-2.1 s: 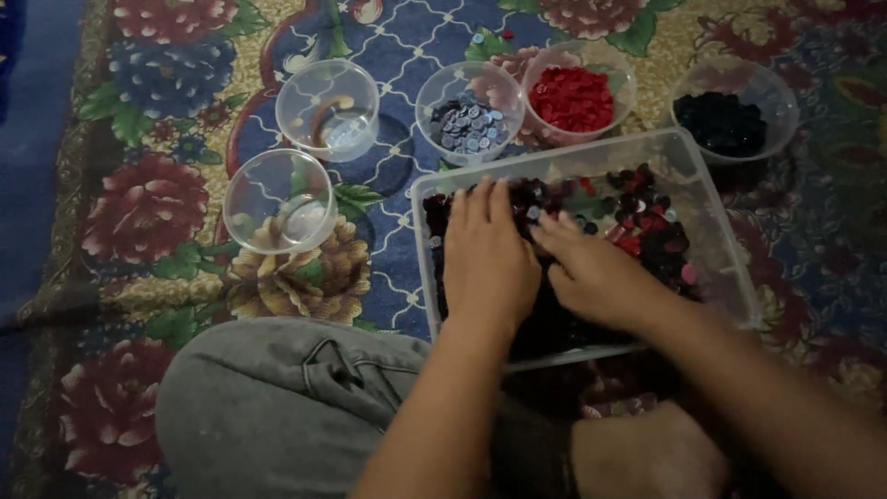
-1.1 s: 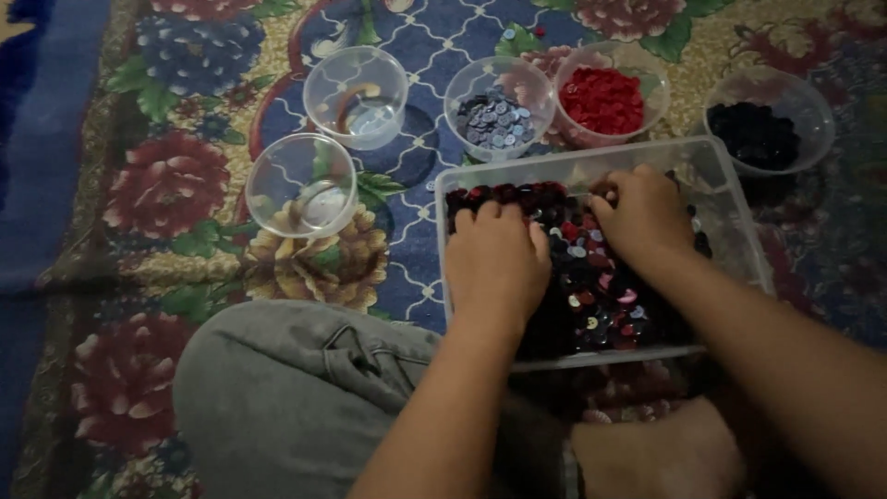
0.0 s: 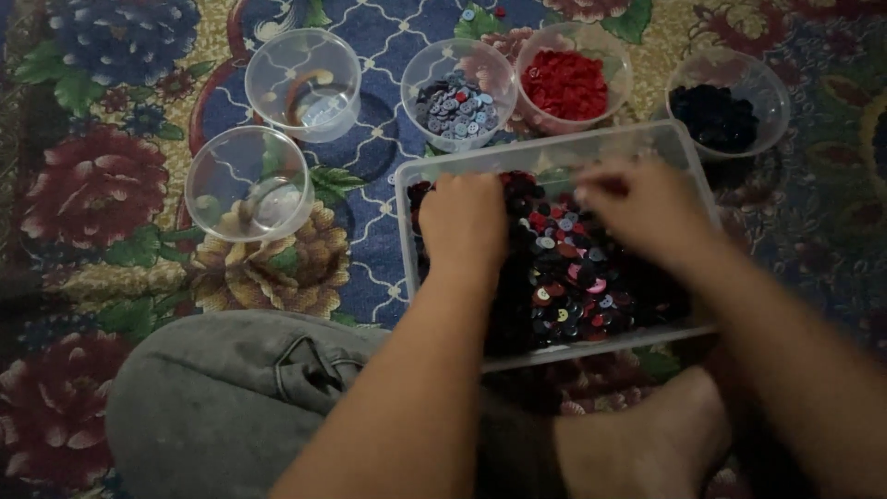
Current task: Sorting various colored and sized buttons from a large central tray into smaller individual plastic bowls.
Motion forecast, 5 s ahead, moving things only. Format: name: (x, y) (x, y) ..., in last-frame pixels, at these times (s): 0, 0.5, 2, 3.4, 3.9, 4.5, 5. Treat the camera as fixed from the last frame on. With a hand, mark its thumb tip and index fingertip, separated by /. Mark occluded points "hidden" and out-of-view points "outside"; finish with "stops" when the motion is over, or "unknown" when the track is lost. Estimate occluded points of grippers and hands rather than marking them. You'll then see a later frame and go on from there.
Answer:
small pale blue button: hidden hidden hidden hidden (614, 216) (596, 182) hidden
left hand: (476, 199)/(481, 207) (477, 197)/(484, 205) (459, 128)/(451, 130) (439, 109)/(442, 102) (574, 259)/(562, 253) (554, 211)/(554, 210) (563, 207)/(562, 211)
right hand: (587, 201)/(581, 189) (575, 233)/(577, 224) (595, 199)/(591, 195) (596, 209)/(601, 201) (630, 220)/(627, 208) (600, 190)/(600, 181) (501, 81)/(502, 64)

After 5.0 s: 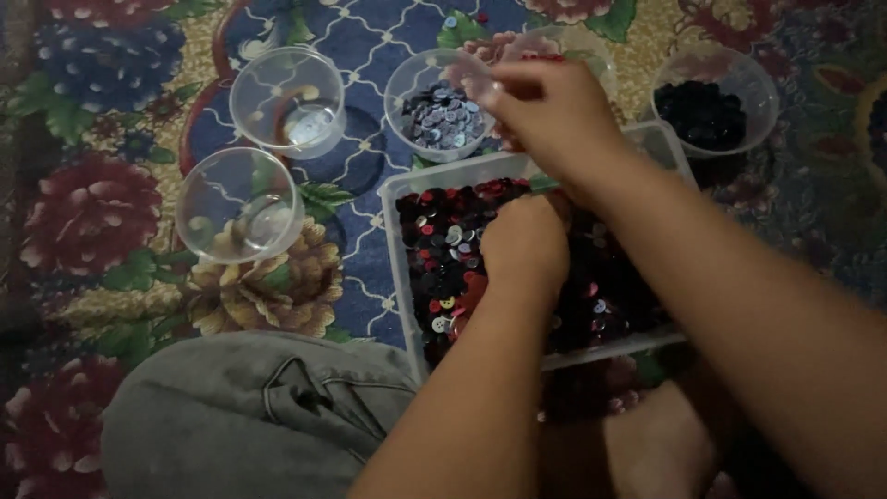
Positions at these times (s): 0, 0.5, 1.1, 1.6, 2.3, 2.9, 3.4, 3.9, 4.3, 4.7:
left hand: (553, 218)/(553, 221) (551, 237)/(548, 236) (503, 175)/(497, 174) (520, 203)/(504, 186) (511, 243)/(498, 231) (526, 230)/(520, 230) (522, 229)/(530, 235) (527, 239)/(534, 229) (535, 233)/(528, 232) (459, 107)/(426, 92)
right hand: (481, 97)/(482, 79) (612, 228)/(616, 195) (558, 271)/(527, 215) (613, 203)/(605, 180) (524, 120)/(521, 102) (596, 237)/(601, 225) (601, 239)/(604, 230) (523, 145)/(523, 122) (614, 247)/(611, 231) (608, 237)/(599, 222)

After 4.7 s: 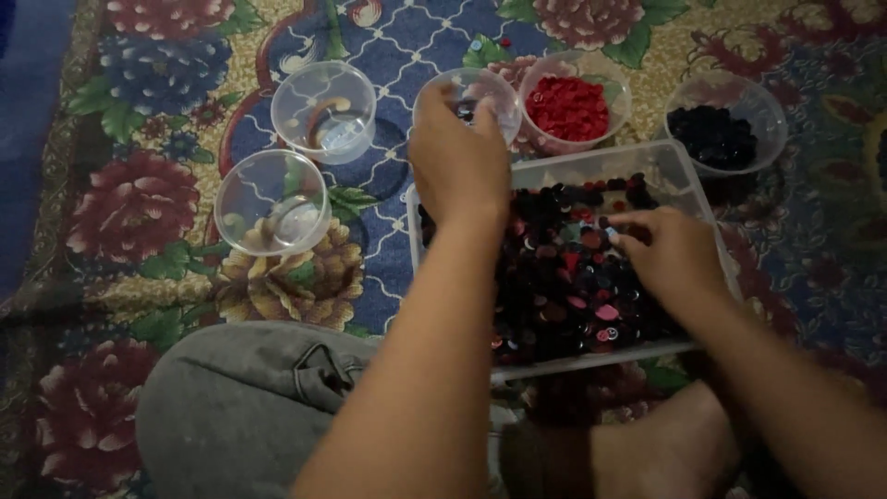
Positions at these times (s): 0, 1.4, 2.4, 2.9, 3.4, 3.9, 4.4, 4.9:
small pale blue button: (611, 233) (619, 230) (573, 214) (562, 223) hidden hidden hidden hidden
left hand: (483, 109)/(454, 94) (521, 242)/(511, 229) (559, 214)/(555, 211) (557, 234)/(552, 230) (473, 146)/(448, 129) (501, 246)/(484, 213) (570, 301)/(514, 233) (525, 291)/(475, 235)
right hand: (621, 242)/(613, 227) (626, 241)/(636, 233) (591, 222)/(596, 190) (578, 239)/(584, 194) (559, 186)/(570, 147) (629, 212)/(620, 194) (552, 266)/(539, 230) (628, 300)/(638, 278)

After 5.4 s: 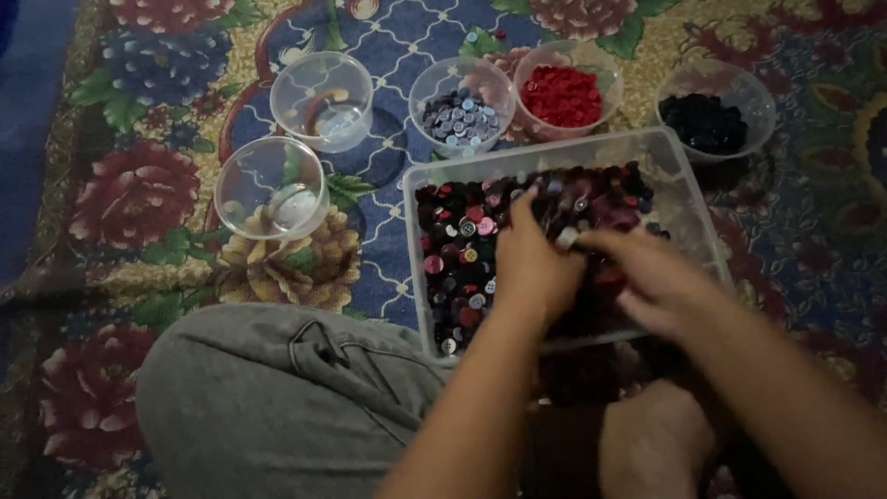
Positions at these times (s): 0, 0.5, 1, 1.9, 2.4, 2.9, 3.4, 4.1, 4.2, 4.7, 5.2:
small dark grey button: hidden hidden hidden (545, 153) (514, 172) hidden hidden hidden hidden hidden hidden
small grey-blue button: hidden hidden hidden hidden hidden hidden hidden (550, 227) (550, 226) (543, 218) (471, 99)
left hand: (574, 241)/(533, 201) (550, 242)/(565, 202) (511, 291)/(486, 295) (508, 286)/(494, 294) (512, 184)/(507, 187) (477, 212)/(482, 224) (466, 204)/(470, 206) (473, 232)/(464, 224) (477, 231)/(468, 225) (466, 93)/(453, 89) (501, 209)/(490, 197)
right hand: (582, 241)/(597, 238) (612, 229)/(598, 186) (619, 238)/(573, 234) (546, 164)/(547, 150) (518, 174)/(518, 166) (557, 248)/(550, 242) (595, 247)/(585, 236) (561, 238)/(557, 221) (560, 239)/(559, 225) (553, 229)/(550, 220) (481, 102)/(486, 102)

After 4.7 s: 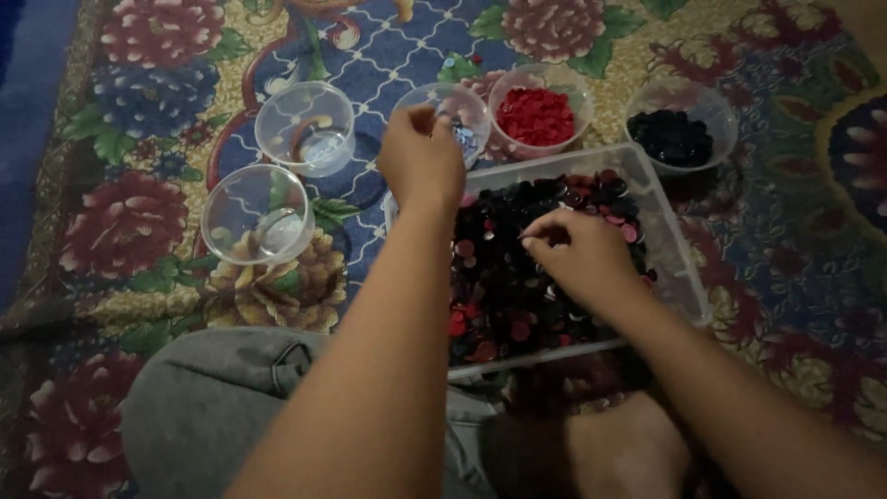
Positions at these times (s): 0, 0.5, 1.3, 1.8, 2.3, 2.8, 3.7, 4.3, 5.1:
small grey-blue button: (524, 238) (449, 126) hidden hidden hidden hidden hidden hidden hidden
left hand: (444, 121)/(432, 118) (480, 233)/(470, 220) (497, 299)/(496, 275) (486, 296)/(485, 284) (462, 243)/(465, 234) (525, 321)/(479, 262) (483, 224)/(483, 225) (487, 219)/(486, 216) (475, 261)/(472, 257)
right hand: (534, 249)/(531, 240) (459, 129)/(464, 128) (528, 282)/(524, 238) (547, 282)/(535, 266) (581, 238)/(559, 220) (535, 324)/(551, 272) (619, 251)/(617, 237) (599, 233)/(604, 228) (594, 235)/(584, 222)

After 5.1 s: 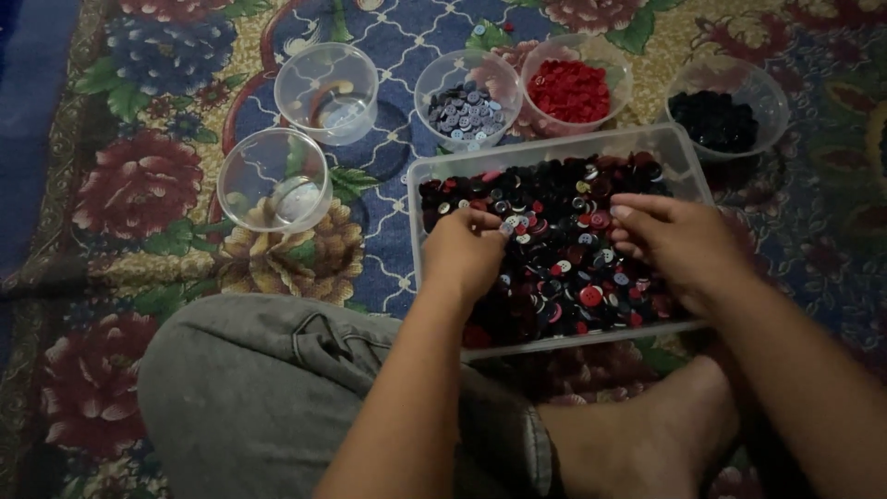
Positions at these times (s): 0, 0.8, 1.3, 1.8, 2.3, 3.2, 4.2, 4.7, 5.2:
small grey-blue button: (614, 208) (571, 201) hidden hidden hidden hidden hidden hidden hidden
small grey-blue button: hidden hidden hidden hidden hidden hidden (607, 233) (573, 206) hidden
left hand: (499, 237)/(496, 234) (454, 131)/(458, 127) (473, 207)/(470, 194) (498, 246)/(499, 229) (501, 245)/(499, 237) (497, 252)/(498, 235) (497, 225)/(496, 222) stops
right hand: (624, 217)/(613, 203) (580, 202)/(578, 195) (611, 176)/(594, 160) (534, 235)/(532, 222) (533, 151)/(538, 147) (644, 224)/(646, 209) (612, 245)/(620, 239) (578, 219)/(582, 210) (514, 140)/(513, 116)

